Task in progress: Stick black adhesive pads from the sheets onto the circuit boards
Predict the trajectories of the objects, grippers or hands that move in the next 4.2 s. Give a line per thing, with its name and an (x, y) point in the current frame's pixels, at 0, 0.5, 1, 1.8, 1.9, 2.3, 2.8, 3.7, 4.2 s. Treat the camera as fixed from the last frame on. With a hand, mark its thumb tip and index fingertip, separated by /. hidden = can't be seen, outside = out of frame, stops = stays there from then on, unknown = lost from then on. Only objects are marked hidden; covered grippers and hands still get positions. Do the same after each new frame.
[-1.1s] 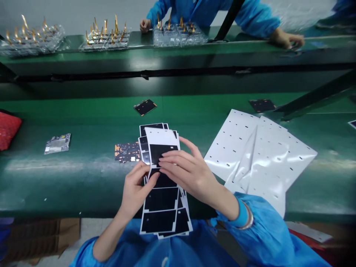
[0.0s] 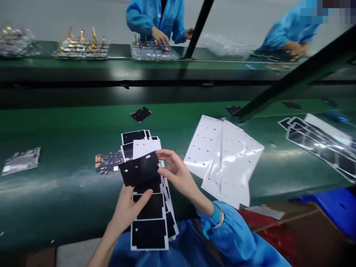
dark circuit board: (108, 162) (107, 168) (89, 181) (107, 187) (101, 192) (93, 196) hidden (141, 150) (156, 117)
black adhesive pad: (140, 169) (159, 160) (157, 163) (127, 200) (132, 197) (136, 196) (140, 194) (150, 145) (156, 117)
black adhesive pad: (148, 186) (148, 186) (148, 186) (148, 186) (148, 186) (148, 186) (148, 186) (148, 186) (147, 176)
black adhesive pad: (149, 206) (149, 206) (149, 206) (149, 206) (149, 206) (149, 206) (149, 206) (149, 206) (144, 196)
white backing sheet with black pads: (148, 193) (145, 194) (145, 194) (145, 194) (145, 194) (145, 194) (145, 194) (145, 194) (144, 183)
left hand: (147, 190)/(146, 174) (108, 178)/(108, 161) (88, 183)/(89, 167) (137, 214)/(109, 170) (136, 218)/(102, 173) (136, 225)/(95, 174) (137, 224)/(96, 174) (136, 164)/(140, 152) (137, 197)/(136, 194)
right hand: (158, 168)/(158, 153) (173, 164)/(173, 164) (171, 166)/(174, 166) (151, 188)/(159, 191) (154, 187)/(161, 190) (157, 187)/(164, 189) (161, 186)/(170, 188) (153, 186)/(161, 173) (147, 199)/(144, 164)

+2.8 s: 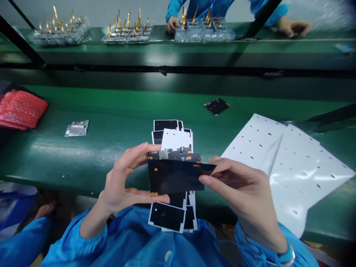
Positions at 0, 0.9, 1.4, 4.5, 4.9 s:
dark circuit board: hidden (188, 134) (217, 98) stops
dark circuit board: (77, 128) (77, 128) (77, 128) (136, 156) (175, 162)
black adhesive pad: (178, 177) (201, 129) (217, 98) stops
black adhesive pad: (172, 172) (172, 172) (175, 164) (201, 162) (181, 181)
black adhesive pad: (171, 194) (171, 194) (169, 181) (162, 188) hidden
white backing sheet with black pads: (172, 194) (172, 194) (175, 168) (168, 173) (168, 173)
left hand: (167, 203)/(145, 146) (169, 149)/(176, 138) (164, 180)/(162, 177) (141, 174)/(133, 162) (165, 197)/(161, 155)
right hand: (197, 176)/(209, 181) (181, 175)/(189, 165) (170, 185)/(173, 152) (210, 166)/(214, 161) (203, 177)/(208, 173)

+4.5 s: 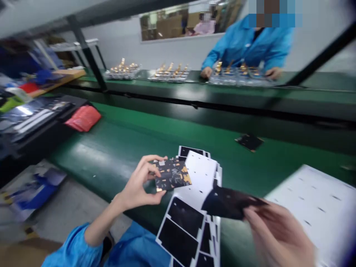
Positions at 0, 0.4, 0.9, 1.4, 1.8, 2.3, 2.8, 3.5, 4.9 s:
dark circuit board: (170, 174) (213, 189) (218, 187) (221, 188) (222, 188) (222, 188) (222, 188) (224, 187) (259, 141)
black adhesive pad: (234, 203) (213, 213) (213, 209) (215, 211) (217, 212) (215, 211) (219, 212) (217, 210) (259, 141)
left hand: (165, 194)/(162, 179) (189, 226)/(194, 179) (189, 227)/(194, 175) (187, 227)/(196, 177) (186, 226)/(196, 178) (188, 224)/(199, 178) (189, 226)/(199, 177) (187, 223)/(197, 176) (94, 117)/(82, 111)
right hand: (246, 212)/(251, 208) (237, 218)/(245, 214) (236, 219)/(243, 213) (238, 222)/(245, 220) (244, 225)/(252, 223) (237, 223)/(246, 219) (242, 224)/(254, 221) (240, 225)/(250, 222) unknown

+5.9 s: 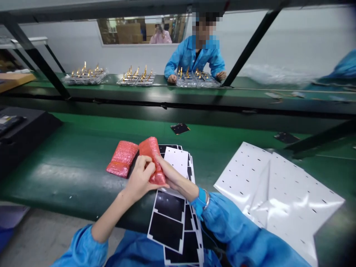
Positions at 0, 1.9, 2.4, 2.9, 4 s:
red bubble wrap bag: (152, 159) (108, 126) (93, 126) (75, 127) (49, 139)
left hand: (163, 177)/(154, 174) (102, 112)/(99, 117) unknown
right hand: (151, 152)/(143, 154) (148, 156)/(151, 140) (151, 156)/(149, 145) (159, 127)/(149, 112) (142, 128)/(138, 122)

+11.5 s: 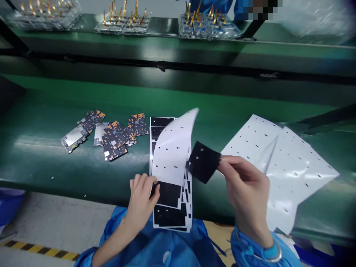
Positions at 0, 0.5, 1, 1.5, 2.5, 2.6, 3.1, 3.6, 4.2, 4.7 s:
dark circuit board: (115, 135) (115, 135) (118, 139) (116, 140) (182, 184) (184, 184) (197, 184) (197, 172) (184, 100) (184, 100)
black adhesive pad: (204, 162) (169, 179) (189, 162) (192, 163) (182, 191) (184, 192) (189, 192) (197, 184) (184, 100) (184, 100)
white backing sheet with black pads: (170, 159) (172, 160) (173, 162) (173, 162) (173, 162) (173, 162) (173, 162) (173, 162) (171, 154) (179, 148)
left hand: (156, 184)/(157, 181) (166, 188)/(166, 183) (124, 155)/(119, 151) (124, 148)/(108, 140) (173, 209)/(162, 158) (173, 210)/(164, 158) (175, 209)/(170, 158) (168, 197)/(184, 187) (162, 140)/(164, 126) (161, 184)/(161, 193)
right hand: (210, 165)/(207, 167) (185, 174)/(186, 174) (208, 169)/(205, 169) (212, 171)/(213, 171) (206, 184)/(213, 189) (206, 185)/(213, 189) (209, 186)/(218, 191) (205, 181)/(210, 186) (166, 193)/(166, 163) (171, 185)/(176, 155)

